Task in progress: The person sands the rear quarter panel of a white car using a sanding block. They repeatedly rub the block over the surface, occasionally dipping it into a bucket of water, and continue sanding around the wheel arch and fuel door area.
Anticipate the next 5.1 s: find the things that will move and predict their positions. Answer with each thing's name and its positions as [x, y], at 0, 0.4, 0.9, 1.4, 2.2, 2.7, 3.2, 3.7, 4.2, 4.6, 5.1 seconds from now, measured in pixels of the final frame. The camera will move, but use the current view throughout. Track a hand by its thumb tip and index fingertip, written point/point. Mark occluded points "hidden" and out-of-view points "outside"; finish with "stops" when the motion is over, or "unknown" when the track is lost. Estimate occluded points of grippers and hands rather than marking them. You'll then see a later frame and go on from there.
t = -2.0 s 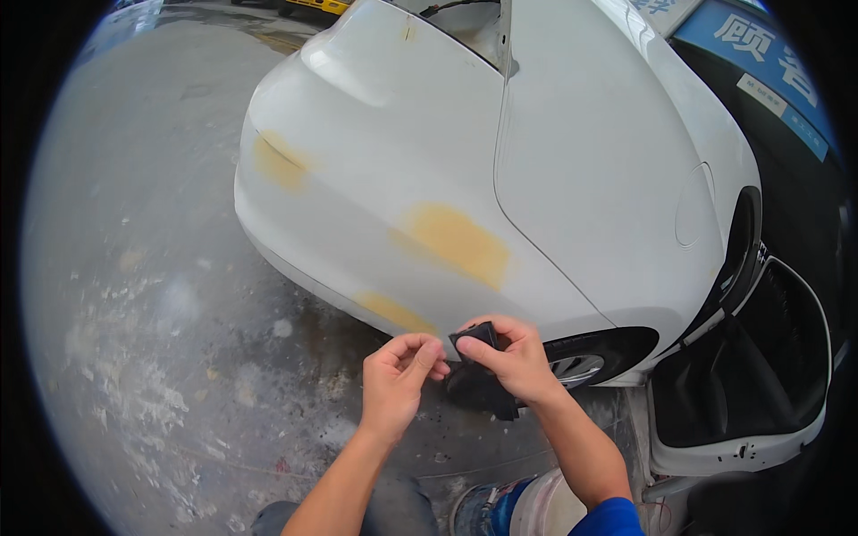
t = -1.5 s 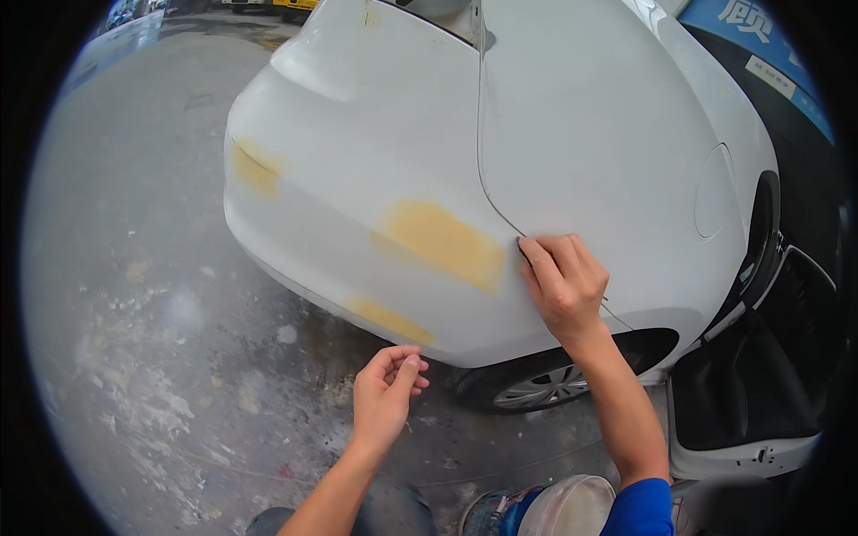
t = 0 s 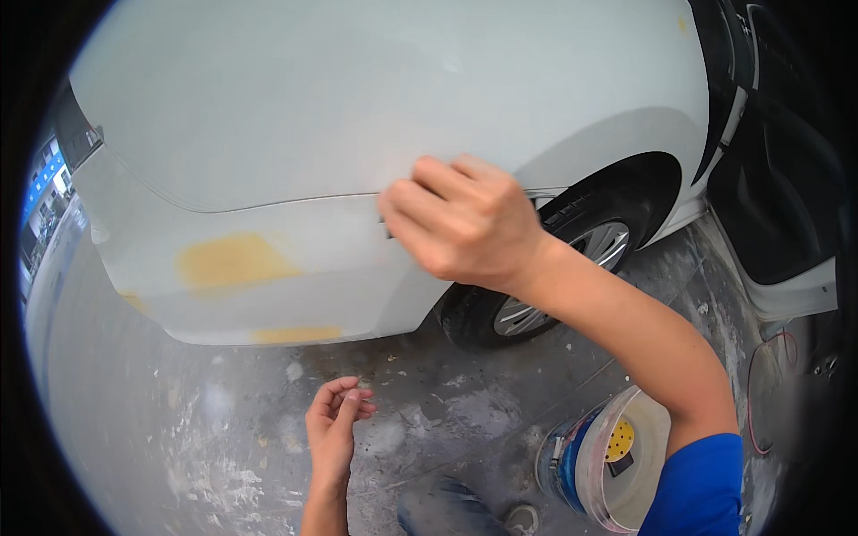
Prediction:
folded black sandpaper: [393, 229] [472, 227] [584, 215] [555, 212] [560, 205] [558, 209] [507, 205] [444, 205] [577, 210] [492, 365] [430, 381]
left hand: [352, 390]/[355, 379] [350, 390]/[350, 377] [359, 391]/[356, 381] [383, 401]/[378, 389] [376, 408]/[374, 394] [367, 408]/[364, 394] [377, 407]/[373, 393] [382, 405]/[380, 390] [386, 412]/[385, 396] [413, 409]/[415, 387] [419, 405]/[411, 393]
right hand: [422, 215]/[432, 219] [493, 217]/[482, 200] [588, 212]/[586, 201] [560, 208]/[560, 194] [565, 197]/[562, 189] [551, 200]/[548, 191] [510, 205]/[503, 194] [441, 208]/[431, 197] [581, 202]/[574, 191] [473, 326]/[470, 321] [464, 360]/[436, 349]

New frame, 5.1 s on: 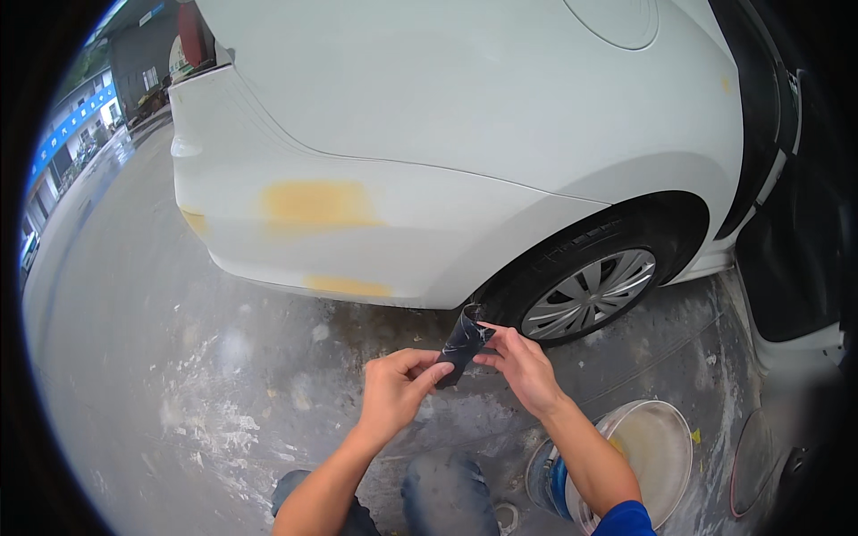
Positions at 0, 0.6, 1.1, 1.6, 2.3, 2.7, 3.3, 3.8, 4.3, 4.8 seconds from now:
folded black sandpaper: [463, 348] [577, 276] [627, 209] [614, 200] [464, 353] [451, 351] [406, 164] [427, 166] [356, 156] [337, 135]
left hand: [448, 368]/[442, 358] [452, 377]/[454, 362] [438, 374]/[436, 360] [441, 377]/[439, 360] [435, 355]/[437, 348] [412, 337]/[422, 331] [370, 326]/[373, 312] [370, 324]/[375, 312] [379, 329]/[383, 317] [371, 329]/[375, 313]
right hand: [498, 333]/[472, 323] [563, 264]/[567, 263] [600, 199]/[625, 197] [601, 198]/[626, 201] [446, 369]/[451, 349] [422, 342]/[421, 330] [425, 164]/[403, 157] [438, 167]/[418, 161] [351, 149]/[345, 148] [329, 132]/[328, 131]

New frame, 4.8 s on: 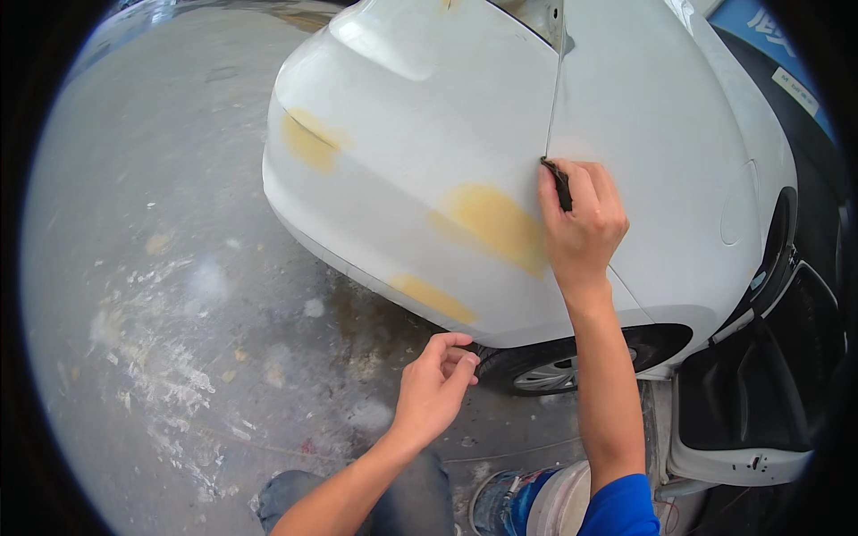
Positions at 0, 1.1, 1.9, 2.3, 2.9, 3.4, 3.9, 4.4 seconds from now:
folded black sandpaper: [559, 185] [485, 318] [478, 322] [480, 358] [565, 144] [552, 187] [560, 231] [550, 221]
left hand: [470, 356]/[467, 340] [466, 324]/[461, 309] [453, 314]/[459, 312] [448, 316]/[456, 318] [436, 312]/[441, 303] [447, 324]/[449, 314] [443, 327]/[445, 318] [451, 330]/[451, 321]
right hand: [551, 175]/[554, 174] [476, 305]/[473, 297] [471, 314]/[469, 307] [459, 316]/[452, 313] [575, 83]/[580, 83] [561, 122]/[564, 123] [557, 205]/[559, 205] [553, 187]/[556, 194]

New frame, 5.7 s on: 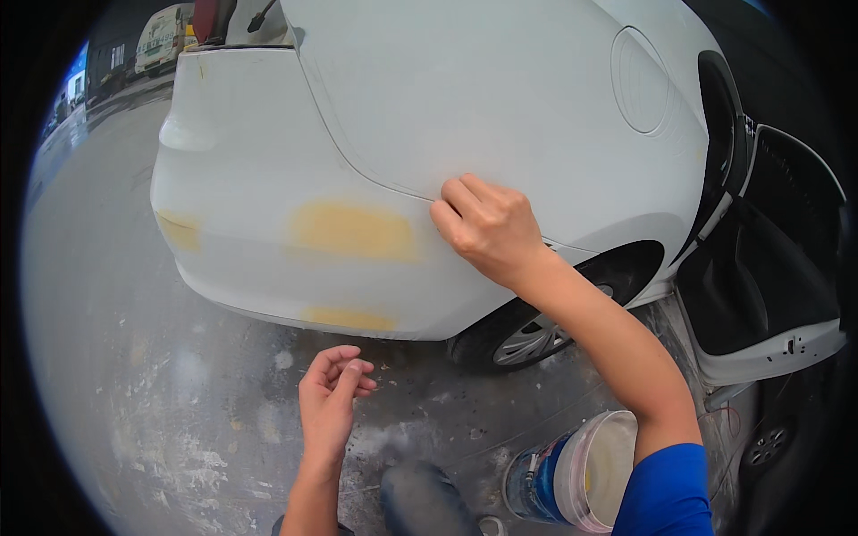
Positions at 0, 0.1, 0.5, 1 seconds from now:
folded black sandpaper: [486, 239] [492, 241] [581, 268] [510, 382]
left hand: [354, 360]/[356, 351] [352, 363]/[353, 352] [377, 376]/[378, 366] [488, 393]/[492, 387]
right hand: [464, 215]/[469, 225] [507, 229]/[517, 238] [587, 258]/[590, 257] [529, 353]/[528, 337]

